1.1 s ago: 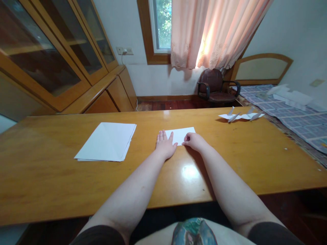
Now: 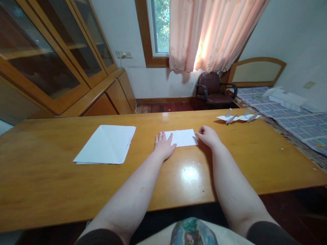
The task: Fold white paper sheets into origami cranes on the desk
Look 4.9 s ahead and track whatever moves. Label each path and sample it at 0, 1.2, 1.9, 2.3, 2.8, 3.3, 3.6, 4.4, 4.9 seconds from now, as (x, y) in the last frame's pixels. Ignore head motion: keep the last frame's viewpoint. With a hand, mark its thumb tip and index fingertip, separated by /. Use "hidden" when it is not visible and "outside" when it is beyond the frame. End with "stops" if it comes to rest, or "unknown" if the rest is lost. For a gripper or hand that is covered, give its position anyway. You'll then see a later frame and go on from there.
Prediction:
white origami paper sheet: (180, 138) (175, 135) stops
left hand: (176, 144)/(171, 134) (156, 138)/(147, 132) (174, 144)/(174, 134) (172, 141)/(167, 132) (173, 143)/(176, 135) unknown

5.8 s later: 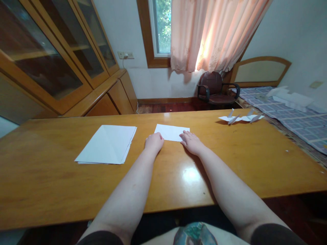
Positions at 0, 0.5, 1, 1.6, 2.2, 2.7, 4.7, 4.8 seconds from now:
left hand: (161, 139)/(161, 139) (163, 137)/(163, 139) (154, 137)/(154, 137) (165, 137)/(161, 129) (151, 138)/(148, 126) (151, 139)/(148, 127) (142, 127)/(136, 122) (146, 126)/(138, 119)
right hand: (181, 142)/(180, 136) (181, 142)/(180, 136) (181, 142)/(180, 136) (182, 140)/(181, 135) (182, 140)/(181, 136) (182, 140)/(181, 135) (179, 142)/(175, 146) (177, 144)/(177, 148)

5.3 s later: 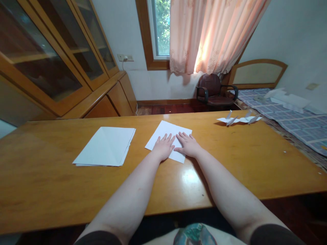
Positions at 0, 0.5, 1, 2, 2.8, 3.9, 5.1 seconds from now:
white origami paper sheet: (170, 139) (171, 140) (173, 138) (173, 135) (179, 134) (184, 139) (185, 138)
left hand: (174, 146)/(175, 136) (157, 138)/(148, 132) (161, 137)/(149, 130) (160, 133)/(153, 125) unknown
right hand: (174, 149)/(176, 135) (182, 139)/(187, 130) (188, 136)/(194, 130) (176, 151)/(174, 138) (175, 150)/(175, 137) (180, 141)/(177, 136) (185, 138)/(181, 134)

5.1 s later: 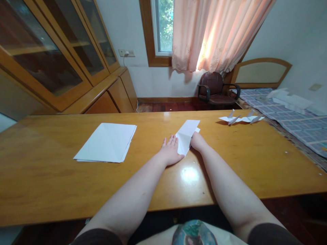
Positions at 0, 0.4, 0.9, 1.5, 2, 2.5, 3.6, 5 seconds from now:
left hand: (184, 156)/(178, 138) (181, 149)/(176, 137) (183, 150)/(174, 135) (181, 149)/(177, 135) (175, 146)/(172, 135) (178, 148)/(172, 134) (179, 148)/(172, 133) (168, 139)/(168, 137)
right hand: (186, 136)/(182, 132) (190, 128)/(186, 133) (180, 144)/(177, 139) (178, 142)/(173, 136) (179, 145)/(173, 137) (180, 148)/(176, 137) stops

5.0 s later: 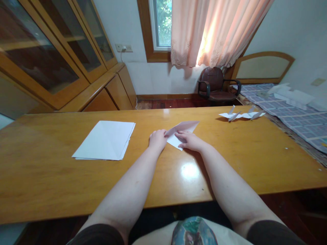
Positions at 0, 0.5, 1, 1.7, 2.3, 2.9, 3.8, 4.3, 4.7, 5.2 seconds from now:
left hand: (168, 136)/(168, 135) (168, 135)/(168, 134) (168, 135)/(169, 134) (168, 135)/(169, 134) (168, 135)/(169, 133) (168, 135)/(168, 133) (167, 135)/(171, 132) (178, 144)/(176, 132) (174, 141)/(175, 136) (171, 136)/(171, 128)
right hand: (179, 147)/(175, 134) (177, 145)/(175, 135) (175, 139)/(175, 131) (177, 144)/(175, 132) (178, 146)/(175, 133) (174, 136)/(177, 132) (177, 145)/(176, 136) (179, 147)/(177, 136) (181, 139)/(181, 136) (182, 143)/(180, 134)

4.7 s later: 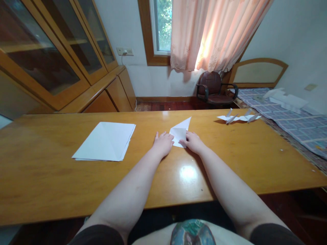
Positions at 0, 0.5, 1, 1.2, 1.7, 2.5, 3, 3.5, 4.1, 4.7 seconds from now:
left hand: (174, 142)/(174, 138) (171, 138)/(170, 130) (173, 143)/(170, 130) (173, 143)/(171, 132) (171, 140)/(171, 135) (172, 139)/(170, 131) stops
right hand: (181, 141)/(180, 138) (181, 145)/(179, 135) (182, 145)/(179, 136) (183, 147)/(179, 139) (181, 143)/(180, 141) (179, 141)/(176, 136) (179, 131)/(176, 131) (178, 133)/(175, 132) (178, 134)/(177, 138) (177, 137)/(173, 138)

